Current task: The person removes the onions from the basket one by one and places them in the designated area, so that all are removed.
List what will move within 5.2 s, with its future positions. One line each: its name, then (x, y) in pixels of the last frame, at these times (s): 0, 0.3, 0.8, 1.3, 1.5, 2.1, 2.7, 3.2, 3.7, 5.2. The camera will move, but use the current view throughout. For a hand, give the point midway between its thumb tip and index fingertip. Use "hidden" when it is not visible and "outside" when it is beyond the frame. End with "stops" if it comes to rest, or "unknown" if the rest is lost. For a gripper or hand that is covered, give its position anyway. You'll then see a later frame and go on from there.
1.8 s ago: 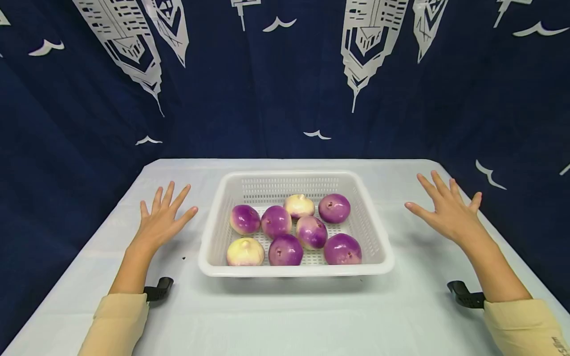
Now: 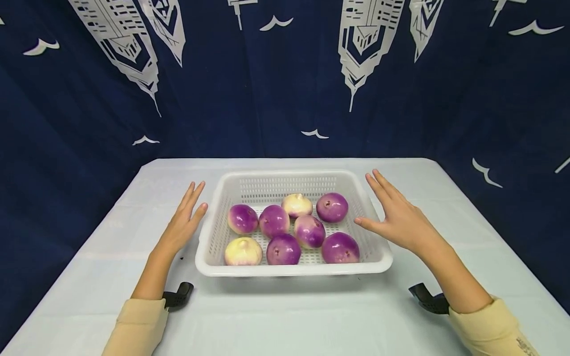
purple onion: (340, 249) (340, 249) (340, 249) (340, 249) (340, 249) (337, 249) (335, 247) (333, 242) (343, 221) (390, 177)
left hand: (212, 193) (214, 193) (219, 196) (220, 197) (221, 199) (224, 204) stops
right hand: (368, 197) (352, 207) (336, 224) (330, 237) (330, 240) (331, 255) (326, 252) (325, 244) (341, 222) (404, 169)

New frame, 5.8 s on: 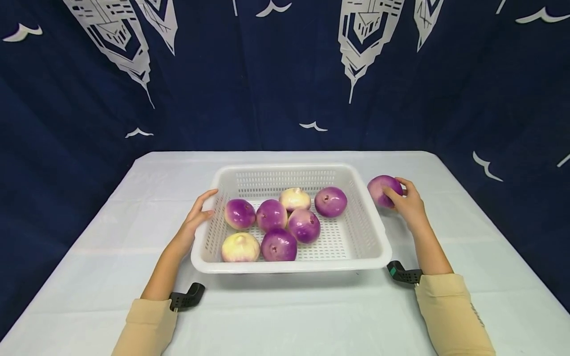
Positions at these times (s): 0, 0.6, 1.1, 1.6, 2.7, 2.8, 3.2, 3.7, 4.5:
right hand: (397, 182) (393, 189) (389, 189) (396, 183) (389, 164) (386, 165) (366, 171) (353, 184) (334, 194)

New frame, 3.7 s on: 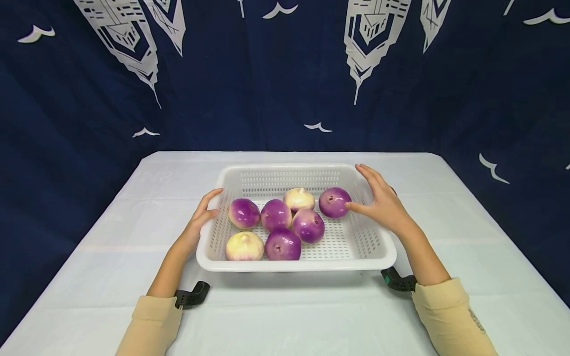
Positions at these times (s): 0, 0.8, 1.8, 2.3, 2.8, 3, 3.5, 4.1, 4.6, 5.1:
purple onion: (335, 202) (335, 202) (334, 202) (334, 202) (330, 197) (330, 195) (334, 193) (353, 185) (374, 173) (395, 167)
right hand: (357, 185) (338, 195) (332, 203) (334, 206) (330, 199) (330, 196) (334, 193) (352, 186) (375, 174) (398, 165)

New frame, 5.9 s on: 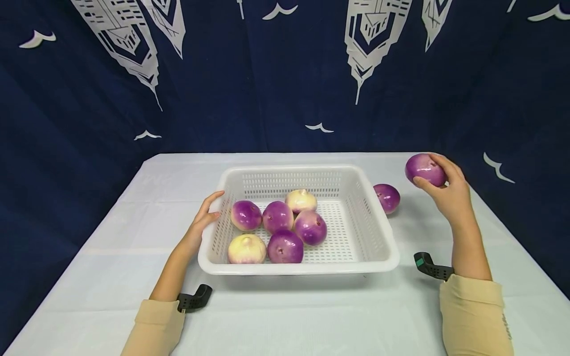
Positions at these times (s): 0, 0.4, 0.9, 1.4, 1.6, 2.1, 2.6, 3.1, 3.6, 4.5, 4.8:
purple onion: (426, 171) (425, 185) (417, 195) (418, 199) (417, 204) stops
right hand: (431, 164) (430, 178) (420, 189) (420, 191) (421, 190) (421, 187) (425, 173) (417, 160) (387, 163) (343, 187) (331, 199)

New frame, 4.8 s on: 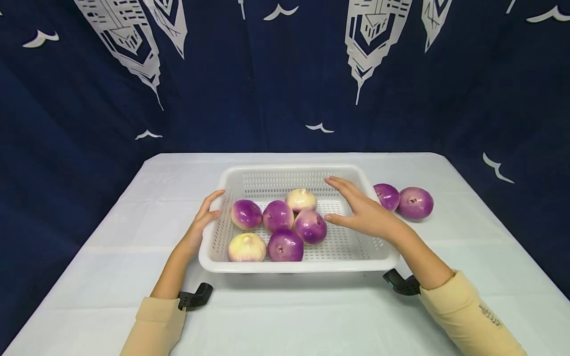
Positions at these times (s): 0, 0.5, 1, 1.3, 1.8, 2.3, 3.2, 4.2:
purple onion: (310, 226) (310, 226) (309, 227) (309, 227) (310, 227) (313, 219) (327, 207) (366, 184)
right hand: (331, 198) (316, 212) (307, 225) (309, 227) (312, 228) (314, 220) (328, 208) (367, 186)

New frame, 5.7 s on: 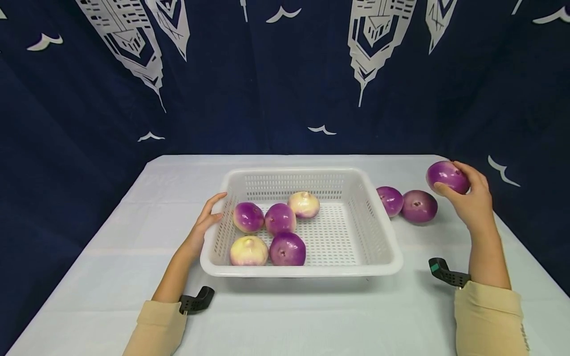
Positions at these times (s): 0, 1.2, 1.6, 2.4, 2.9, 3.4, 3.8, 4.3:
purple onion: (448, 179) (452, 202) stops
right hand: (453, 170) (459, 195) (458, 199) (470, 192) (469, 176) (466, 161) (447, 156) unknown

